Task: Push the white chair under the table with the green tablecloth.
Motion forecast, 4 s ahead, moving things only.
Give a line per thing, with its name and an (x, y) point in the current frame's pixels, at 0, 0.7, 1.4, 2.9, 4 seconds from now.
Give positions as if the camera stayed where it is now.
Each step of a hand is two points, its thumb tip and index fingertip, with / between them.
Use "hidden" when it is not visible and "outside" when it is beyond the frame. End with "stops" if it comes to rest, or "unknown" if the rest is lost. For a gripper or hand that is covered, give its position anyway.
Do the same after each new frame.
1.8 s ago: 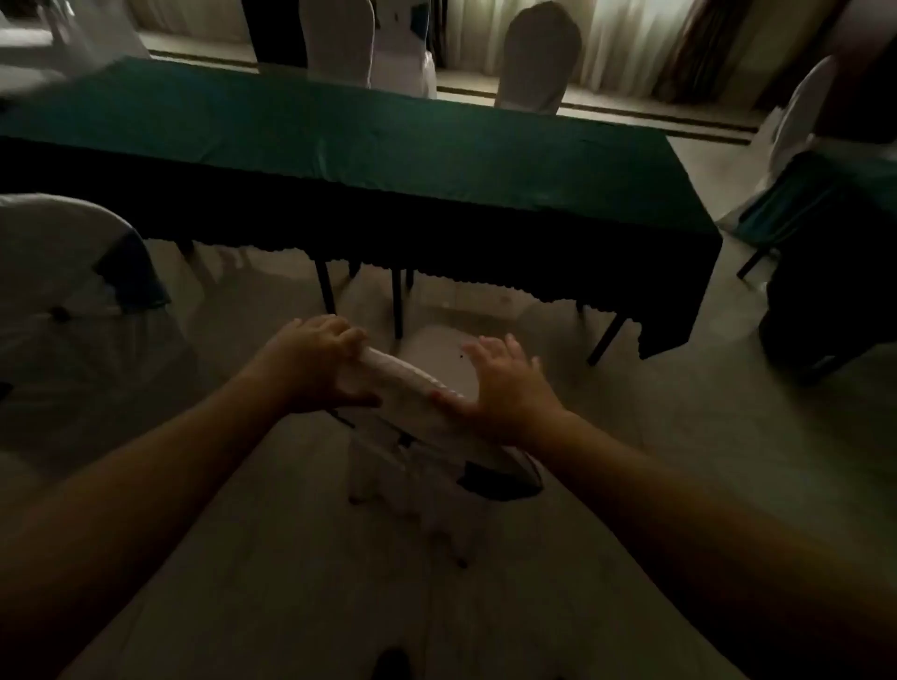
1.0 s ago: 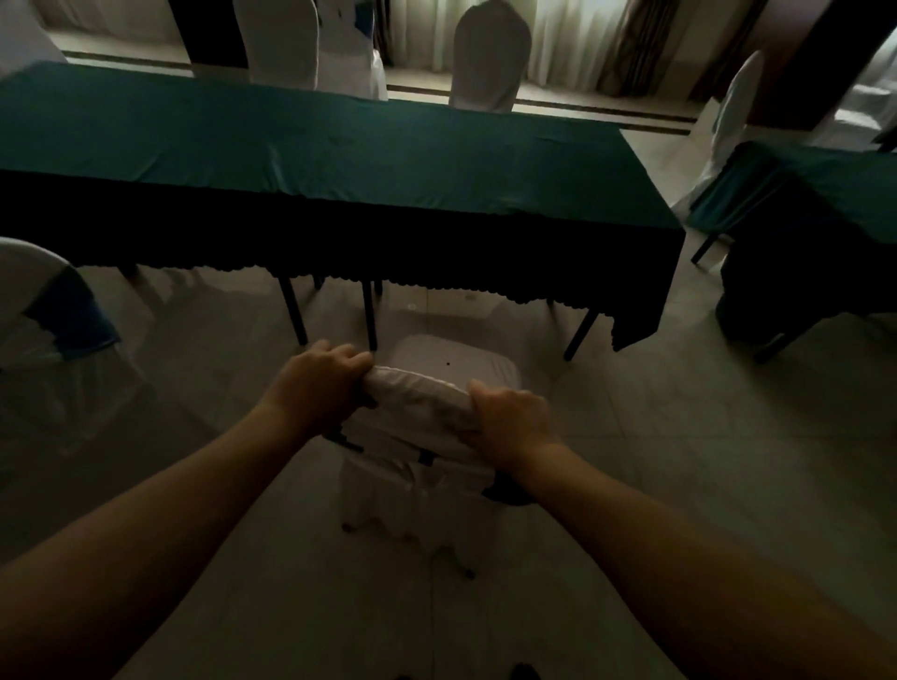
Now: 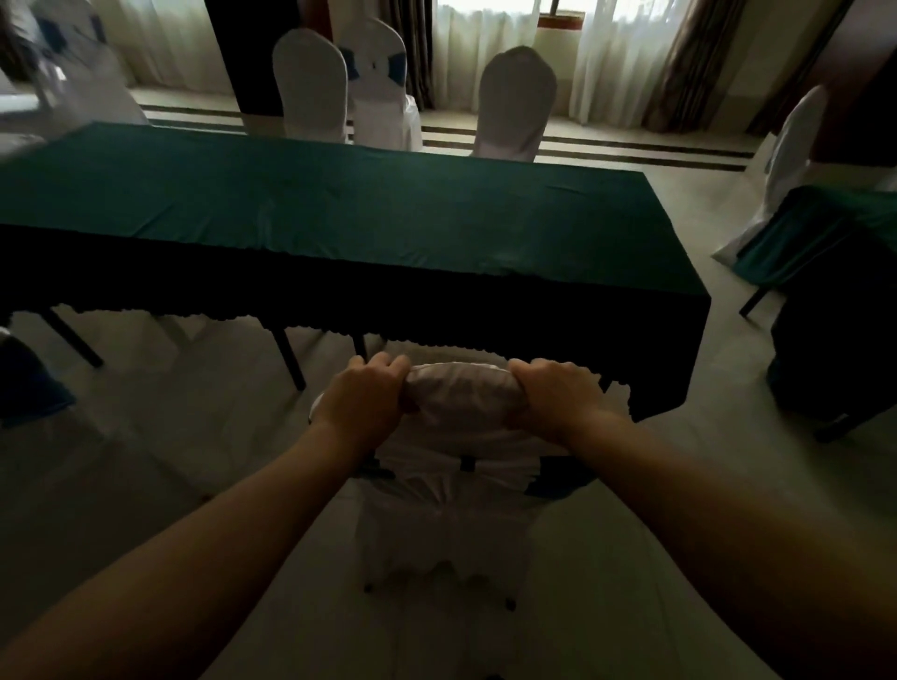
white covered chair with blue sash: (455, 463) (483, 352) (484, 274) (467, 392) (467, 392)
left hand: (408, 407)/(399, 374) (448, 315)/(442, 293) (467, 235)/(466, 219) (473, 243)/(450, 201) outside
right hand: (499, 411)/(511, 379) (521, 319)/(530, 295) (524, 252)/(533, 232) (501, 239)/(506, 200) outside

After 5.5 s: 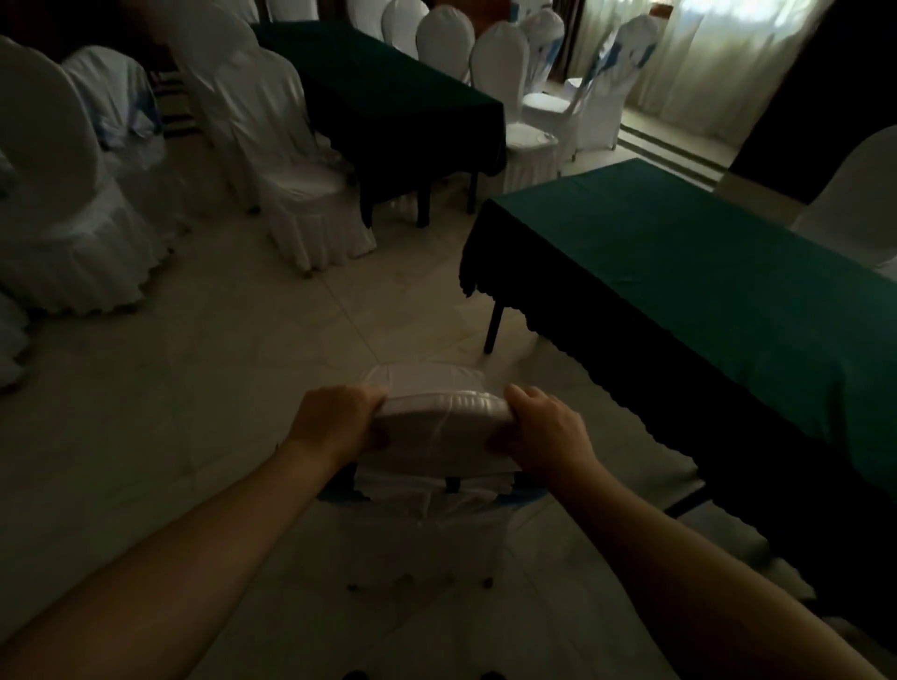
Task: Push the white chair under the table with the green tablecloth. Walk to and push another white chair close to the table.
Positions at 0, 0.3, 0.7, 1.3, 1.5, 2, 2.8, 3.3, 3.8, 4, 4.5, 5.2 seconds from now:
white covered chair with blue sash: (437, 477) (433, 447) (490, 396) (584, 326) (599, 315) (587, 277) (585, 275) (585, 273) (571, 266) stops
left hand: (389, 441)/(380, 411) (417, 396)/(413, 372) (501, 337)/(511, 317) (610, 277)/(626, 261) (631, 268)/(647, 252) (606, 236)/(615, 225) (582, 238)/(591, 223) (582, 238)/(610, 203) (534, 190)/(549, 145) (485, 158)/(494, 119) (424, 98)/(427, 70) (491, 46)/(496, 26)
right hand: (489, 445)/(505, 409) (508, 425)/(535, 400) (565, 399)/(602, 381) (662, 343)/(696, 341) (678, 330)/(712, 329) (638, 281)/(675, 275) (622, 277)/(653, 258) (617, 259)/(669, 234) (557, 192)/(599, 165) (509, 161)/(546, 132) (444, 98)/(475, 79) (505, 54)/(527, 45)

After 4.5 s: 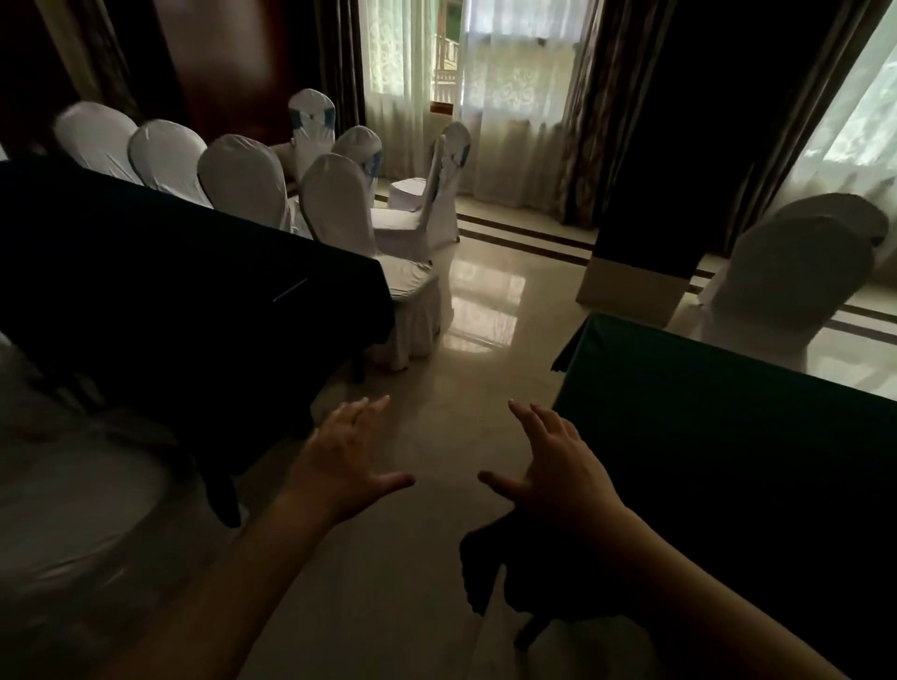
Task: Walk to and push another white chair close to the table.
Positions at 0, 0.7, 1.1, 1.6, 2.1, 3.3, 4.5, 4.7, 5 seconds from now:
white covered chair with blue sash: (778, 297) (778, 297) (778, 297) (778, 297) (778, 297) (778, 297) (784, 278) stops
left hand: (416, 475)/(384, 390) (409, 241)/(400, 207) (475, 197)/(474, 173) (566, 179)/(572, 162) (636, 167)/(644, 154) (810, 210)/(848, 202) (839, 238)/(846, 239) (837, 237)/(844, 239) (836, 244)/(842, 245)
right hand: (481, 474)/(515, 395) (435, 249)/(457, 228) (495, 207)/(516, 196) (583, 184)/(607, 179) (653, 168)/(675, 166) (792, 199)/(810, 205) (796, 226)/(805, 224) (797, 224)/(805, 221) (797, 230)/(808, 229)

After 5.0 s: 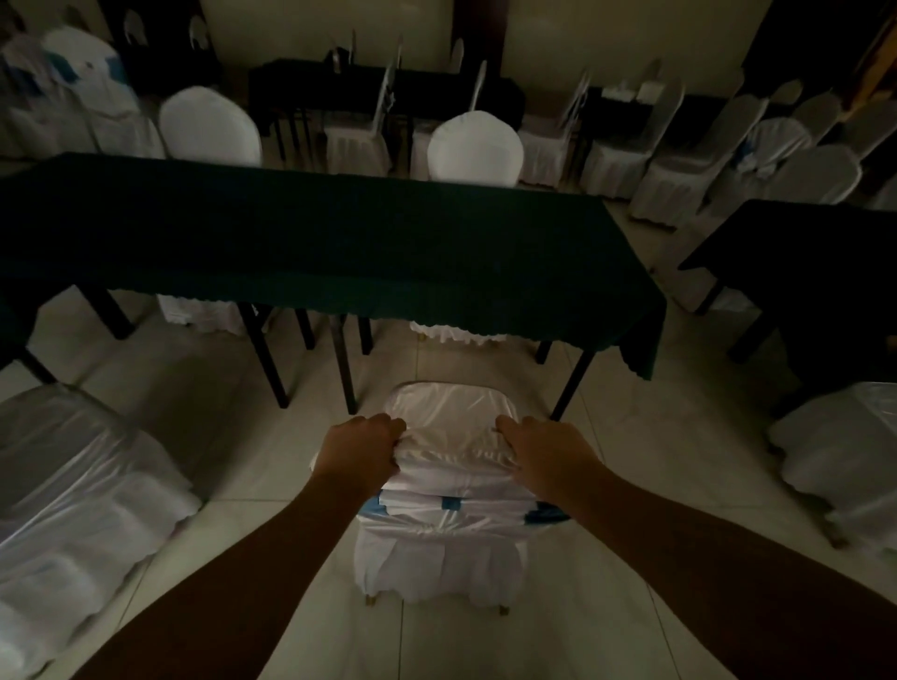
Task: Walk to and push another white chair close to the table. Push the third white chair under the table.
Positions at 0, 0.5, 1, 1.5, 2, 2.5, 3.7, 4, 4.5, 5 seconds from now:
white covered chair with blue sash: (446, 498) (461, 439) (474, 385) (473, 348) (452, 344) (443, 334) (398, 330) stops
left hand: (399, 460)/(398, 438) (433, 364)/(429, 339) (454, 293)/(449, 270) (452, 254)/(451, 233) (424, 270)/(426, 254) (413, 268)/(411, 250) (267, 301)/(198, 266) (19, 392)/outside outside outside
right hand: (507, 452)/(496, 415) (519, 337)/(519, 321) (525, 293)/(523, 259) (518, 257)/(521, 228) (492, 269)/(488, 247) (478, 265)/(473, 242) (313, 280)/(294, 234) (122, 345)/(88, 289) outside outside

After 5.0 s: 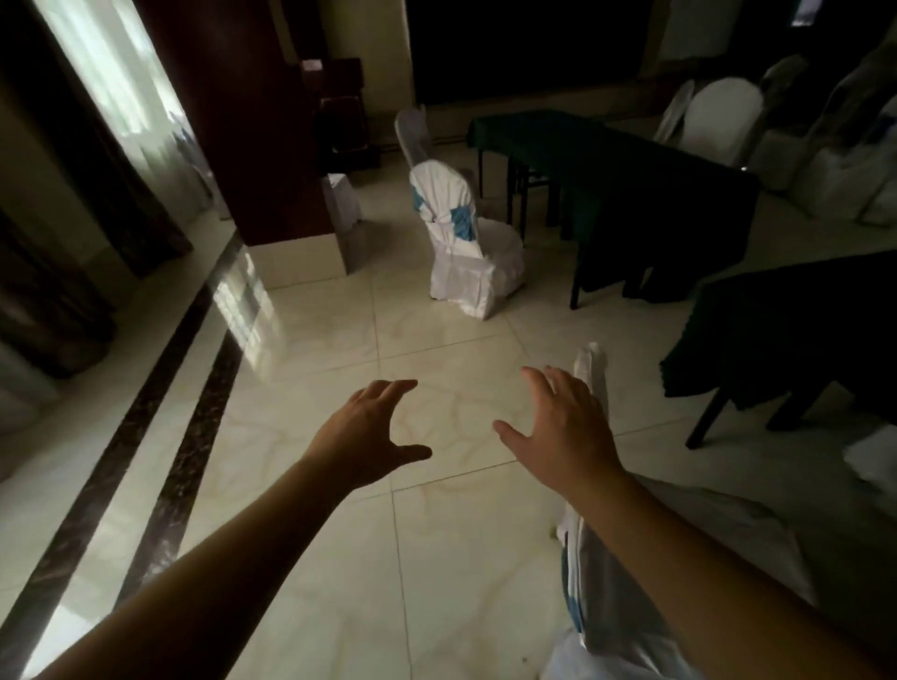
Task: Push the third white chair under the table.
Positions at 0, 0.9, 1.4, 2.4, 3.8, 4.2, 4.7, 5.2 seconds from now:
white covered chair with blue sash: (645, 561) (645, 561) (619, 545) (681, 481) (813, 446) (816, 451) (818, 442) (824, 440)
left hand: (431, 453)/(412, 378) (558, 356)/(618, 319) (576, 400)/(610, 392) (625, 312)/(629, 311) (837, 300)/(830, 288) (858, 306)/(854, 295) (850, 315)/(872, 297) (849, 294)/(881, 280)
right hand: (496, 420)/(526, 369) (562, 377)/(643, 404) (564, 470)/(604, 489) (673, 350)/(705, 327) outside outside outside outside

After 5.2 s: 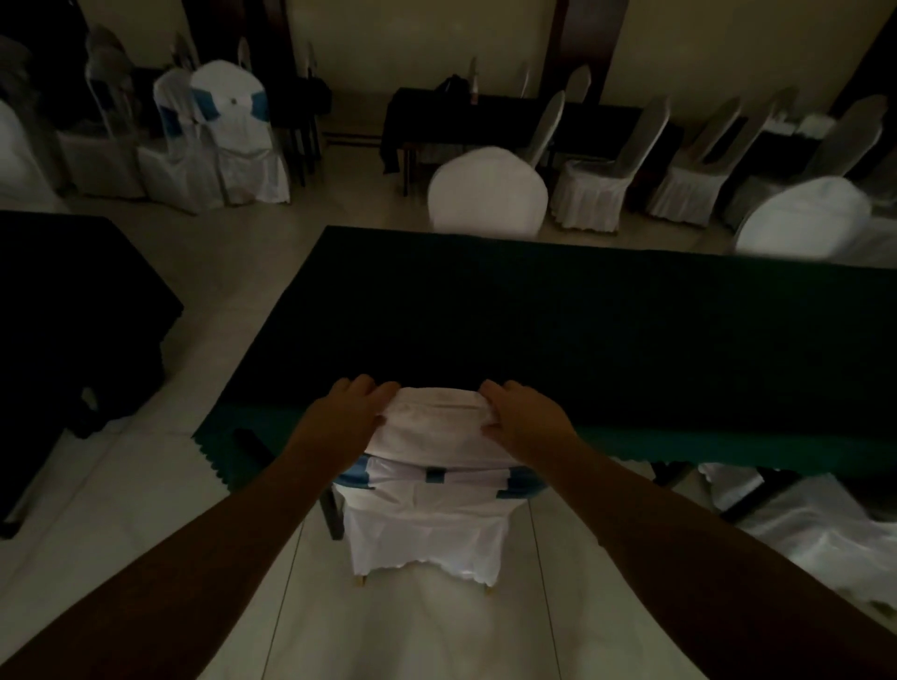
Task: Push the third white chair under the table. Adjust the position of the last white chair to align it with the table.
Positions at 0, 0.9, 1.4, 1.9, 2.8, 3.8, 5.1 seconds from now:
white covered chair with blue sash: (432, 480) (481, 490) (511, 499) (523, 496) (524, 490) (566, 497) outside
left hand: (384, 421)/(392, 384) (438, 419)/(451, 387) (466, 436)/(474, 403) (474, 433)/(478, 407) (485, 424)/(485, 404) (527, 459)/(512, 401) outside
right hand: (481, 428)/(480, 393) (538, 438)/(539, 409) (565, 449)/(567, 422) (571, 448)/(573, 418) (576, 435)/(570, 408) (603, 450)/(597, 395) outside

